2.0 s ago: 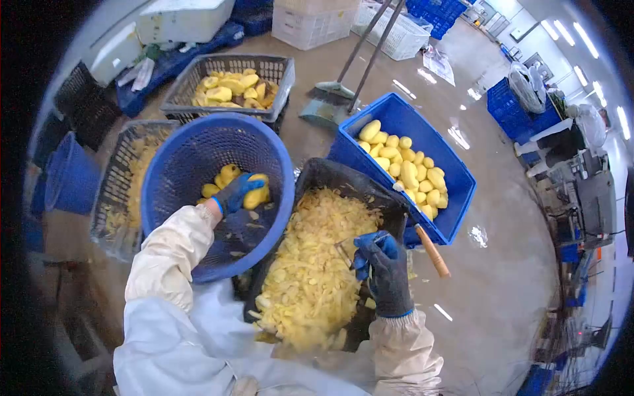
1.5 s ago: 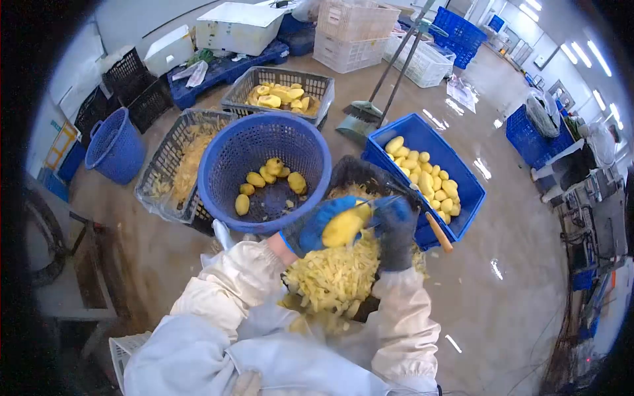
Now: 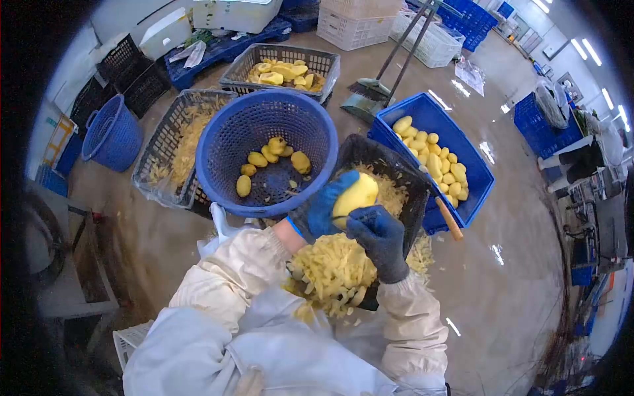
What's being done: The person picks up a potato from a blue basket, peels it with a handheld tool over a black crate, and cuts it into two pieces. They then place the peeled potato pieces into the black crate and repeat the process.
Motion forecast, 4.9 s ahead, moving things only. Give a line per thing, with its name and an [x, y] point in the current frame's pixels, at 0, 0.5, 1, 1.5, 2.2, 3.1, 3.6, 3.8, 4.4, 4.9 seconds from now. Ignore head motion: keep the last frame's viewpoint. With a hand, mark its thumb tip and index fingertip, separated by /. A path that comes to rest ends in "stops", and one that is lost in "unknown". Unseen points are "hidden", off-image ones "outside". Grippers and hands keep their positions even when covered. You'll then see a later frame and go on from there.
large yellow potato: [356, 199] [356, 207] [355, 210] [358, 202] [363, 226] [359, 216] [359, 220] [360, 208] [359, 205] [371, 211]
metal hand peeler: [349, 219] [360, 213] [369, 208] [344, 227] [400, 210] [387, 203] [393, 205] [407, 204] [380, 205] [394, 202]
left hand: [352, 175]/[372, 187] [357, 182]/[376, 194] [359, 188]/[377, 200] [356, 182]/[378, 196] [364, 198]/[384, 208] [362, 195]/[382, 206] [366, 196]/[382, 210] [358, 182]/[379, 197] [354, 178]/[373, 187] [376, 215]/[382, 186]
right hand: [368, 214]/[368, 211] [372, 212]/[373, 211] [380, 208]/[379, 208] [353, 225]/[356, 220] [404, 197]/[403, 199] [395, 204]/[395, 206] [400, 206]/[399, 206] [412, 204]/[411, 204] [391, 208]/[393, 206] [412, 200]/[411, 202]

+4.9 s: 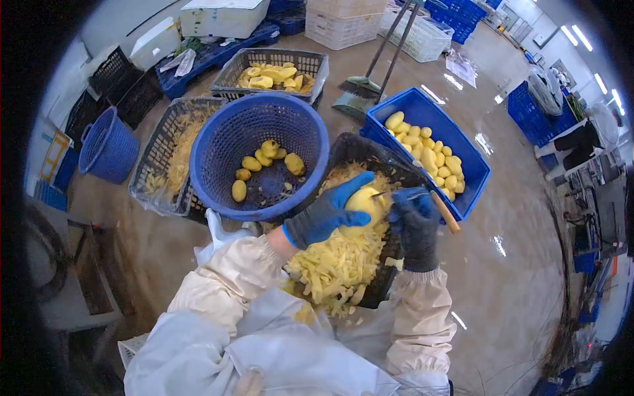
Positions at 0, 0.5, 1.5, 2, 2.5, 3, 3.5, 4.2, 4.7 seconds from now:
large yellow potato: [362, 208] [366, 207] [367, 208] [368, 198] [371, 208] [352, 186] [343, 174] [345, 168] [379, 182]
metal hand peeler: [385, 197] [409, 185] [415, 191] [378, 201] [420, 190] [403, 189] [397, 183] [399, 180] [435, 210]
left hand: [367, 211]/[372, 182] [373, 229]/[372, 178] [365, 225]/[380, 184] [373, 215]/[375, 180] [373, 234]/[378, 189] [350, 175]/[361, 168] [332, 156]/[348, 159] [334, 150]/[353, 156] [370, 166]/[382, 171]
right hand: [404, 194]/[403, 196] [408, 193]/[406, 190] [410, 199]/[408, 194] [392, 197]/[388, 195] [422, 189]/[418, 191] [409, 192]/[409, 189] [399, 186]/[399, 186] [415, 185]/[411, 185] [448, 214]/[442, 214]

